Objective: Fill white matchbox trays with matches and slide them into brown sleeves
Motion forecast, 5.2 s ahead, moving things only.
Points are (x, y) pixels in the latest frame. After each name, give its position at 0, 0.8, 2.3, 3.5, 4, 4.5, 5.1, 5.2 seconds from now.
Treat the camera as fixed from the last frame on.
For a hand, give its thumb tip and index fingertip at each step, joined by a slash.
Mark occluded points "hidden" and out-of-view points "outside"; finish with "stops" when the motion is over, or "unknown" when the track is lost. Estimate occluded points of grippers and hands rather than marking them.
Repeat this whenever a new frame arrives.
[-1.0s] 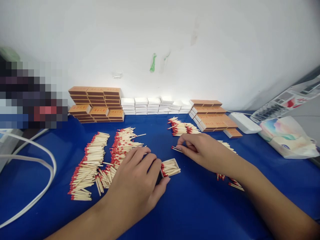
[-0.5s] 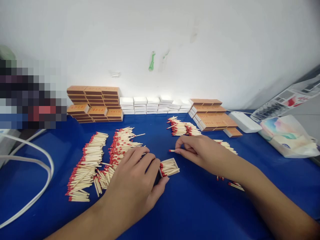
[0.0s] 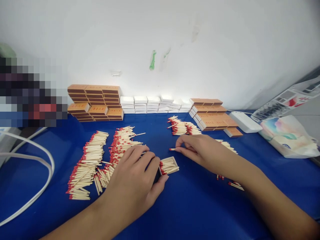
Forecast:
red-tipped match: hidden hidden hidden hidden hidden (178, 138) (177, 141) (173, 148)
right hand: (177, 149)/(178, 153) (177, 146)/(176, 148) (180, 141)/(180, 143) (183, 138)/(180, 139) (183, 137)/(183, 139) (182, 137)/(180, 139) (178, 141)/(180, 144) (175, 147)/(178, 151)

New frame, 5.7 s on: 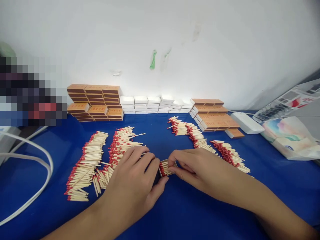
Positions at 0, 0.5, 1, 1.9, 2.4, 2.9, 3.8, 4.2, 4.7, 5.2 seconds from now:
red-tipped match: hidden hidden (180, 137) (180, 140) (176, 146) (167, 161) hidden hidden hidden hidden
right hand: (171, 167)/(174, 174) (184, 138)/(180, 137) (184, 138)/(178, 137) (181, 140)/(187, 143) (178, 146)/(185, 150) (171, 160)/(175, 165) (178, 145)/(183, 150) (174, 166)/(183, 165) (174, 170)/(189, 167) (174, 171)/(188, 169)

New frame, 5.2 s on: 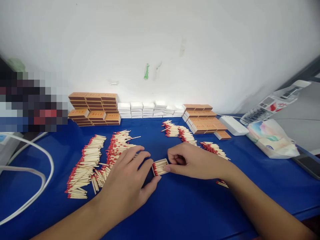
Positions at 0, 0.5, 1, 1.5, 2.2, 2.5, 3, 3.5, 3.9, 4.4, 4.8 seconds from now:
white matchbox tray with matches: (161, 167) (159, 169) (162, 168) (160, 167) (159, 151) (159, 152) (161, 148) (159, 159) (162, 158) (163, 155) (164, 158)
brown matchbox sleeve: (79, 113) (79, 113) (79, 113) (79, 113) (79, 113) (80, 113) (96, 120) (137, 157) (140, 160) (140, 158) (143, 160)
left hand: (157, 171)/(154, 165) (157, 172)/(155, 167) (157, 172)/(155, 165) (150, 160)/(148, 146) (86, 120)/(78, 112) (90, 112)/(76, 110) (105, 122)/(96, 113) (140, 167)/(140, 149) (140, 170)/(143, 152) (138, 168)/(142, 149) (141, 170)/(144, 151)
right hand: (166, 170)/(179, 167) (160, 171)/(175, 169) (161, 159)/(177, 160) (167, 176)/(163, 160) (164, 159)/(168, 151) (165, 160)/(168, 152) (166, 156)/(169, 147) (165, 168)/(164, 157) (168, 167)/(166, 154) (167, 163)/(161, 151) (168, 166)/(159, 153)

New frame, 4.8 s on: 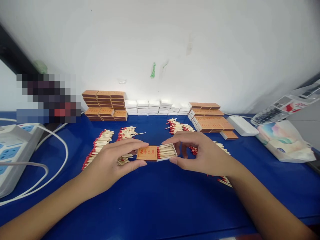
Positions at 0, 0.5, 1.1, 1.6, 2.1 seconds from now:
brown matchbox sleeve: (147, 153) (147, 149) (150, 153) (155, 159) (155, 158)
left hand: (145, 161)/(149, 145) (146, 158)/(147, 143) (148, 163)/(150, 144) (153, 169)/(157, 149) (154, 172)/(154, 149)
right hand: (170, 160)/(162, 148) (164, 154)/(160, 143) (157, 148)/(154, 145) (162, 155)/(156, 129) (172, 145)/(152, 132)

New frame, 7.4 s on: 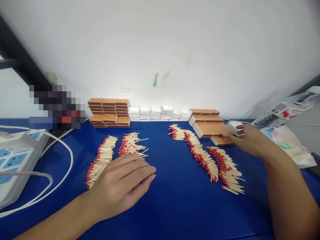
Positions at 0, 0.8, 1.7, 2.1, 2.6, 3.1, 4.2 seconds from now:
white matchbox tray: (167, 108) (164, 108) (164, 164) (158, 166) (160, 165) (160, 165) (156, 161)
left hand: (150, 173)/(156, 172) (148, 167)/(148, 170) (153, 185)/(159, 166) (151, 178)/(155, 170) (151, 175)/(155, 171) (153, 176)/(156, 160) (150, 169)/(151, 159)
right hand: (223, 133)/(233, 131) (168, 111)/(168, 111) (177, 140)/(177, 143) (181, 139)/(181, 142) (180, 140)/(183, 144) (179, 140)/(182, 143) (165, 157)/(167, 159)

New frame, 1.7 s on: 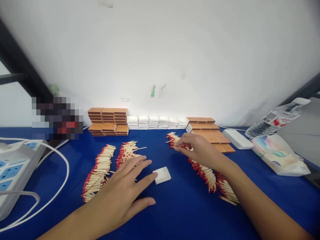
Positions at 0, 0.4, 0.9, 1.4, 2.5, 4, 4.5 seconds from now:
white matchbox tray: (162, 175) (156, 178) (157, 176) (158, 177) (154, 172) (154, 175) (154, 175)
red-tipped match: hidden hidden hidden hidden (158, 169) (154, 182) (154, 182)
left hand: (151, 196)/(158, 176) (149, 190)/(154, 181) (149, 186)/(153, 182) (151, 187)/(154, 170) (148, 179)/(149, 169) (149, 181)/(151, 172) (149, 182)/(152, 172)
right hand: (175, 148)/(175, 152) (179, 148)/(179, 151) (177, 149)/(181, 153) (177, 149)/(180, 152) (163, 167)/(165, 169) (178, 148)/(176, 151) (176, 149)/(178, 154)

